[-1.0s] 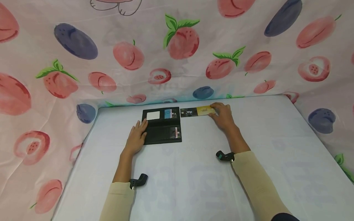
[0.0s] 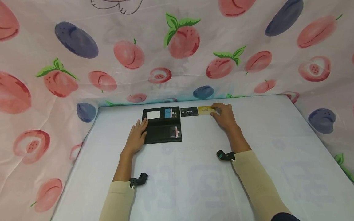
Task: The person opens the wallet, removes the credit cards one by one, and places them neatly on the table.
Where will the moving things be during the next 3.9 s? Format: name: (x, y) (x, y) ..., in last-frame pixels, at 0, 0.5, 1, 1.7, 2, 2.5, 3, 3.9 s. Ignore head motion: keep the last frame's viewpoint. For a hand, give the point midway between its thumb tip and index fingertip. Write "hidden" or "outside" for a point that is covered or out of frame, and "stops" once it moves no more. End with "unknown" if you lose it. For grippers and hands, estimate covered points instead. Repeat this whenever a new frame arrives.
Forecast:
right hand: (212, 110) (212, 110) (212, 110) (212, 110) (210, 110) (204, 112) (196, 114) (184, 122)

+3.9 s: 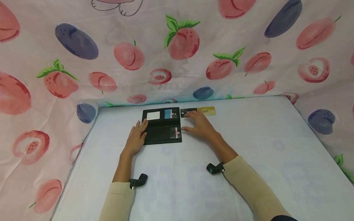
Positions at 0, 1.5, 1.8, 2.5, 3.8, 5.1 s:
right hand: (183, 122) (173, 132) (174, 133) (174, 132) (176, 133) (179, 133)

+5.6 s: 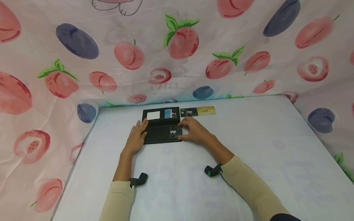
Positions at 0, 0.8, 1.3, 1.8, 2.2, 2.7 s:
black VIP card: (176, 133) (176, 132) (177, 132) (176, 132) (178, 131) (189, 126)
right hand: (178, 132) (178, 132) (178, 132) (178, 132) (182, 131) (193, 125)

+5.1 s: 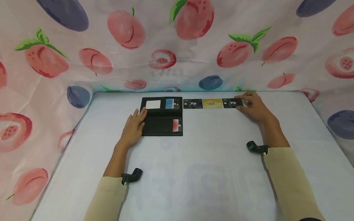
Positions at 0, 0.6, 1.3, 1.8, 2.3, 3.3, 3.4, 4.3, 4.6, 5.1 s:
right hand: (236, 103) (237, 101) (208, 102) (188, 112) (179, 122) (177, 124) (178, 124) (181, 125) stops

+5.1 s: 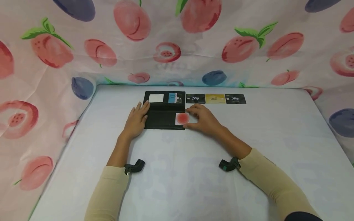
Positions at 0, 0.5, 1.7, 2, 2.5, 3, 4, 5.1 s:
white card with red circle: (182, 118) (183, 119) (187, 117) (191, 114) (200, 108) (209, 104) (224, 101) (240, 98)
right hand: (185, 118) (185, 119) (192, 118) (196, 115) (205, 107) (214, 104) (229, 101) (244, 98)

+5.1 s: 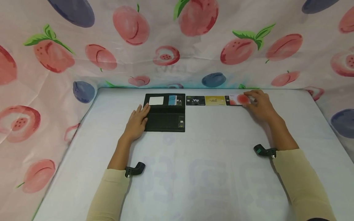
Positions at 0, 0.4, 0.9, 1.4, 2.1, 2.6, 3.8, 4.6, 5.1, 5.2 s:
white card with red circle: (240, 99) (243, 100) (249, 100) (252, 100) stops
right hand: (244, 99) (247, 100) (254, 100) (257, 100) (261, 100) (259, 99) (259, 95) (254, 97) (245, 100) (244, 100)

